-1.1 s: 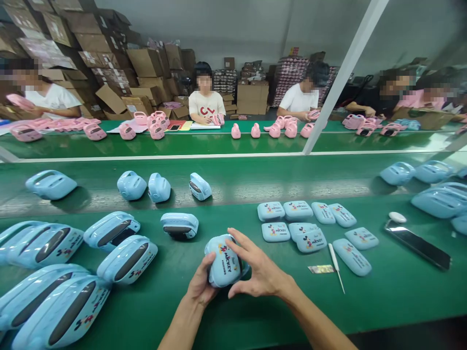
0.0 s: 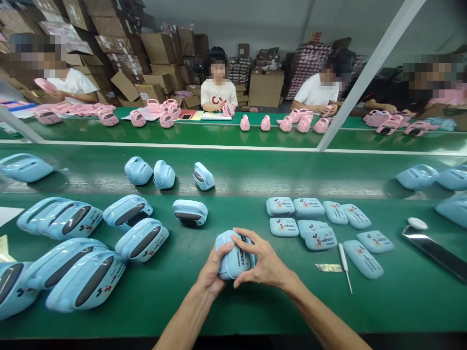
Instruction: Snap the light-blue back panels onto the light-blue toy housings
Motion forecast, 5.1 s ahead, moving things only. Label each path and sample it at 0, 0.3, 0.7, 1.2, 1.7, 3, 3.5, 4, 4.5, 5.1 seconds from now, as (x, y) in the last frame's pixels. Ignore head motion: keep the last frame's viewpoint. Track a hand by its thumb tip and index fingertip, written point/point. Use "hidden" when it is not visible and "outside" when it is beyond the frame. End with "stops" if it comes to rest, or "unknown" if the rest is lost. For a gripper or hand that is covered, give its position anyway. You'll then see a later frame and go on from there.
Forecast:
light-blue toy housing with Mickey panel: (233, 255) (235, 250) (241, 236) (236, 243) (237, 247) (237, 244) (247, 245) (246, 243) (245, 238) (245, 234)
left hand: (234, 241)/(234, 235) (231, 238)/(235, 233) (238, 256)/(231, 222) (236, 260)/(233, 232) (238, 263)/(236, 233) (233, 245)/(234, 233) (254, 246)/(243, 232) (256, 250)/(238, 221) (255, 249)/(235, 219) (232, 224)/(236, 219)
right hand: (234, 293)/(229, 238) (236, 287)/(232, 228) (250, 253)/(251, 224) (241, 261)/(243, 233) (244, 261)/(246, 231) (243, 254)/(246, 225) (261, 244)/(252, 225) (261, 241)/(252, 227) (263, 234)/(250, 232) (249, 243)/(256, 226)

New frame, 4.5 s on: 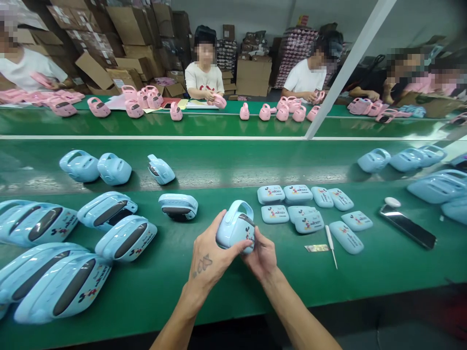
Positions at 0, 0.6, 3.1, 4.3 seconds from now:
light-blue toy housing with Mickey panel: (236, 228) (236, 225) (228, 233) (224, 253)
left hand: (246, 239)/(225, 211) (222, 216)/(227, 211) (232, 244)/(218, 216) (222, 255)/(220, 225)
right hand: (254, 224)/(241, 223) (240, 233)/(247, 216) (252, 221)/(245, 216) unknown

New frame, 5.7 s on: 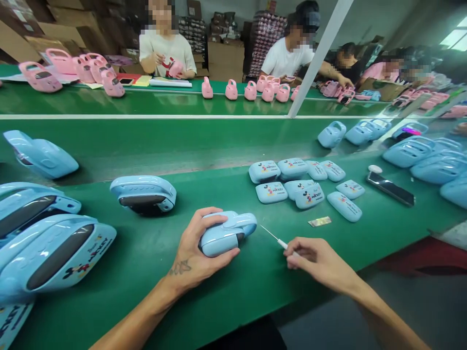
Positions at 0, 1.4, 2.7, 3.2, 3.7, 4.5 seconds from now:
white-handled screwdriver: (282, 243) hidden hidden hidden (266, 226) (291, 214)
left hand: (234, 247)/(227, 220) (242, 247)/(234, 221) (242, 243)/(234, 218) (241, 242)/(233, 219) (235, 239)/(227, 216) (222, 230)/(207, 196)
right hand: (291, 255)/(280, 252) (244, 232)/(264, 240) (248, 230)/(267, 244) (248, 231)/(269, 245) (264, 231)/(272, 247) (243, 192)/(234, 205)

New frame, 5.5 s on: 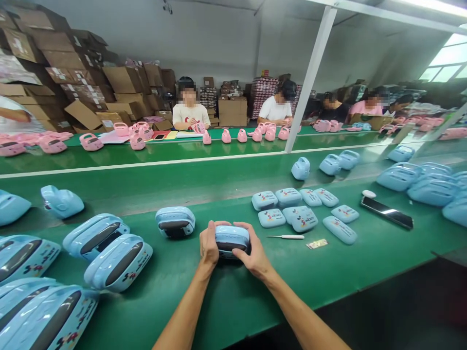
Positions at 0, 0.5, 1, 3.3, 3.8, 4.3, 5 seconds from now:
light-blue toy housing with Mickey panel: (231, 240) (233, 239) (232, 236) hidden hidden (231, 250) (222, 221)
left hand: (212, 220)/(230, 228) (211, 223)/(229, 229) (229, 247)/(216, 221) unknown
right hand: (235, 253)/(236, 227) (236, 255)/(238, 228) (242, 245)/(240, 227) unknown

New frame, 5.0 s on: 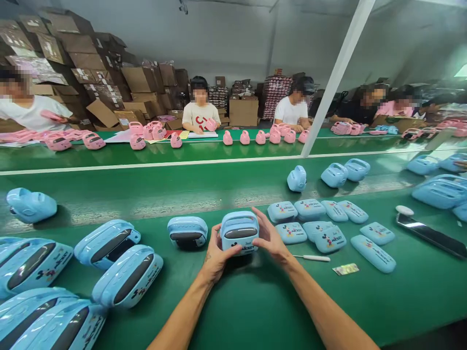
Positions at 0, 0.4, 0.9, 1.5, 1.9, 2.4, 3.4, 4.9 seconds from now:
light-blue toy housing with Mickey panel: (239, 233) (238, 232) (245, 234) (244, 236) (246, 237) (246, 236) (241, 236) (268, 272)
small blade with yellow wrapping: (346, 269) (346, 269) (346, 269) (346, 269) (346, 269) (346, 269) (356, 257) (310, 281)
left hand: (243, 246)/(228, 227) (241, 242)/(227, 226) (247, 252)/(231, 222) (247, 249)/(235, 219) (248, 254)/(237, 222) (249, 255)/(237, 223) (244, 244)/(235, 219) (276, 291)/(269, 259)
right hand: (249, 242)/(248, 210) (245, 248)/(246, 218) (252, 253)/(250, 219) (257, 251)/(246, 224) (259, 254)/(250, 221) (260, 254)/(251, 219) (305, 248)/(296, 247) (292, 285)/(289, 282)

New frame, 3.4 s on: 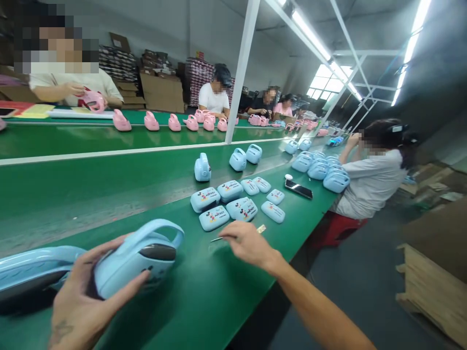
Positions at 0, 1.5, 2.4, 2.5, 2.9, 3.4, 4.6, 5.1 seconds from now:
light-blue toy housing with Mickey panel: (137, 261) (180, 289) (181, 290) (181, 291) (182, 291) (177, 294) (179, 291) (179, 290)
small blade with yellow wrapping: (259, 230) (218, 276) (217, 280) (217, 285) (215, 292) (194, 303) (208, 285) (203, 290)
left hand: (143, 269)/(123, 241) (192, 304)/(179, 273) (194, 309)/(180, 274) (195, 310)/(180, 275) (195, 312)/(180, 274) (197, 312)/(182, 276) (196, 302)/(185, 272) (196, 300)/(185, 272)
right hand: (223, 239)/(215, 241) (202, 291)/(195, 293) (202, 290)/(195, 294) (201, 291)/(196, 297) (196, 298)/(190, 307) (184, 299)/(175, 320) (197, 290)/(194, 300) (197, 284)/(194, 302)

